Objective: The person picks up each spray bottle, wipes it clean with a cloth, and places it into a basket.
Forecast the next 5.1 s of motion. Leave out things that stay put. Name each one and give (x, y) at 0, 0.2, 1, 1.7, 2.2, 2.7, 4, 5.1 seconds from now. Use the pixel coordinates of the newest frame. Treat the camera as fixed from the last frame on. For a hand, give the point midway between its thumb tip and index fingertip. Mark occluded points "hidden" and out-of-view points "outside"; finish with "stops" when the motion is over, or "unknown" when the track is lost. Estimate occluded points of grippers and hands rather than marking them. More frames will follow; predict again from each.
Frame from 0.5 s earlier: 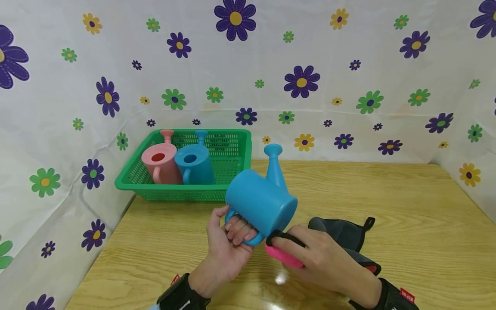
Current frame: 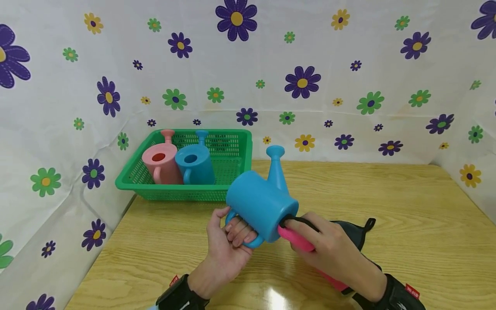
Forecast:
right hand: (276, 229) (281, 223) (296, 210) (293, 218) (276, 237) (272, 254) (284, 227) (283, 233)

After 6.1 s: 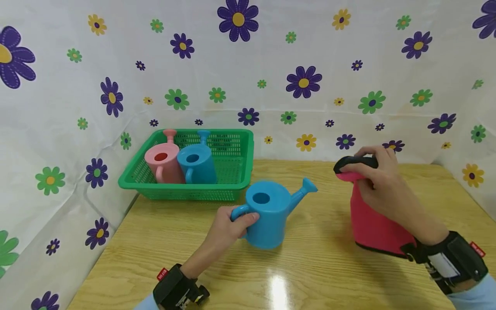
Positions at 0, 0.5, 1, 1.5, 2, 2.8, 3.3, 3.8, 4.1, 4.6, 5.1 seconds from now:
blue plastic watering can: (268, 214) (280, 230) (286, 231) (278, 220) (276, 218) (286, 232) (286, 233) (284, 232) (282, 229) (277, 221) (274, 222)
pink and dark gray cloth: (372, 212) (335, 218) (335, 229) (331, 210) (323, 203) (335, 229) (335, 232) (337, 232) (337, 227) (323, 202) (319, 201)
left hand: (239, 217) (255, 231) (260, 241) (255, 234) (252, 233) (257, 246) (257, 248) (255, 247) (254, 245) (249, 236) (245, 232)
right hand: (335, 176) (275, 205) (275, 205) (277, 224) (282, 234) (283, 208) (288, 210) (290, 213) (294, 218) (290, 231) (287, 231)

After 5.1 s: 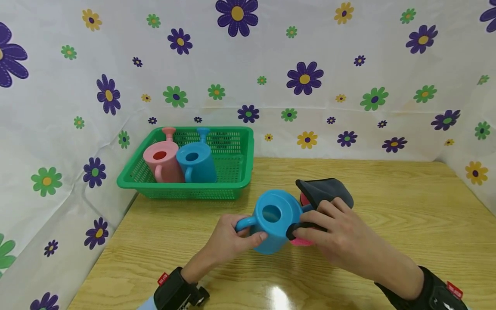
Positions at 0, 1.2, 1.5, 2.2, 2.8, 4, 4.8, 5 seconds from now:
blue plastic watering can: (274, 221) (281, 230) (282, 231) (279, 227) (278, 236) (296, 252) (282, 233) (280, 233)
pink and dark gray cloth: (321, 201) (326, 216) (325, 215) (330, 207) (350, 211) (336, 216) (327, 224) (326, 224)
left hand: (245, 231) (252, 248) (254, 250) (252, 246) (251, 256) (262, 271) (256, 261) (254, 260)
right hand: (288, 231) (302, 215) (302, 216) (306, 234) (325, 199) (277, 226) (277, 263) (276, 264)

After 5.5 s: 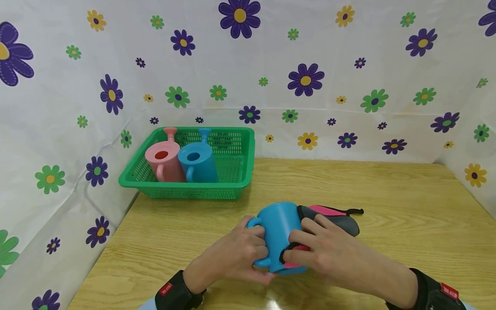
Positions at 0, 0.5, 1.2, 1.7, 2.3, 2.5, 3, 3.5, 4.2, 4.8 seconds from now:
blue plastic watering can: (282, 234) (292, 249) (295, 253) (294, 253) (291, 250) (287, 246) (276, 238) (272, 237) (274, 241) (282, 252)
pink and dark gray cloth: (328, 223) (328, 219) (331, 215) (330, 216) (332, 212) (331, 213) (326, 221) (325, 220) (325, 219) (327, 210)
left hand: (256, 262) (259, 271) (262, 278) (262, 277) (259, 274) (257, 270) (249, 264) (246, 263) (247, 267) (252, 277)
right hand: (281, 256) (284, 235) (291, 215) (294, 213) (288, 224) (288, 234) (289, 255) (289, 259) (286, 251) (285, 222)

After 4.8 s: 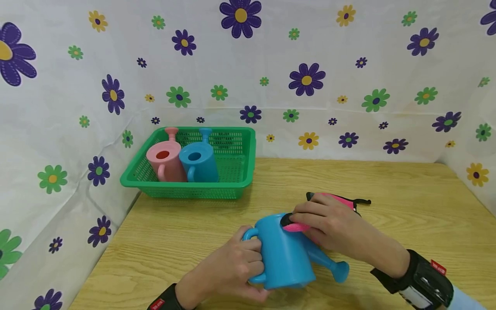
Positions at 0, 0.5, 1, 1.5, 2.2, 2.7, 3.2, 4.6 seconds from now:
blue plastic watering can: (284, 251) (286, 253) (287, 253) (282, 248) (272, 238) (266, 233) (267, 233) (286, 254)
left hand: (253, 276) (255, 279) (255, 279) (253, 275) (244, 265) (240, 261) (240, 261) (253, 280)
right hand: (286, 222) (292, 213) (294, 214) (290, 223) (292, 244) (290, 250) (295, 250) (299, 221)

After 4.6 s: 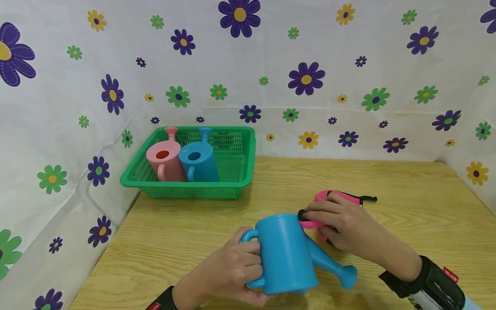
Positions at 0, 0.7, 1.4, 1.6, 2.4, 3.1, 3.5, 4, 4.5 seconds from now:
blue plastic watering can: (286, 253) (283, 250) (272, 237) (269, 234) (268, 234) (278, 244) (277, 245) (269, 238) (268, 235)
pink and dark gray cloth: (333, 209) (334, 208) (338, 212) (338, 212) (340, 212) (337, 211) (337, 210) (342, 213) (344, 214)
left hand: (253, 279) (251, 276) (243, 264) (241, 261) (239, 261) (248, 270) (246, 272) (240, 264) (240, 261)
right hand: (299, 220) (296, 224) (298, 239) (298, 241) (298, 240) (298, 227) (297, 229) (311, 238) (319, 246)

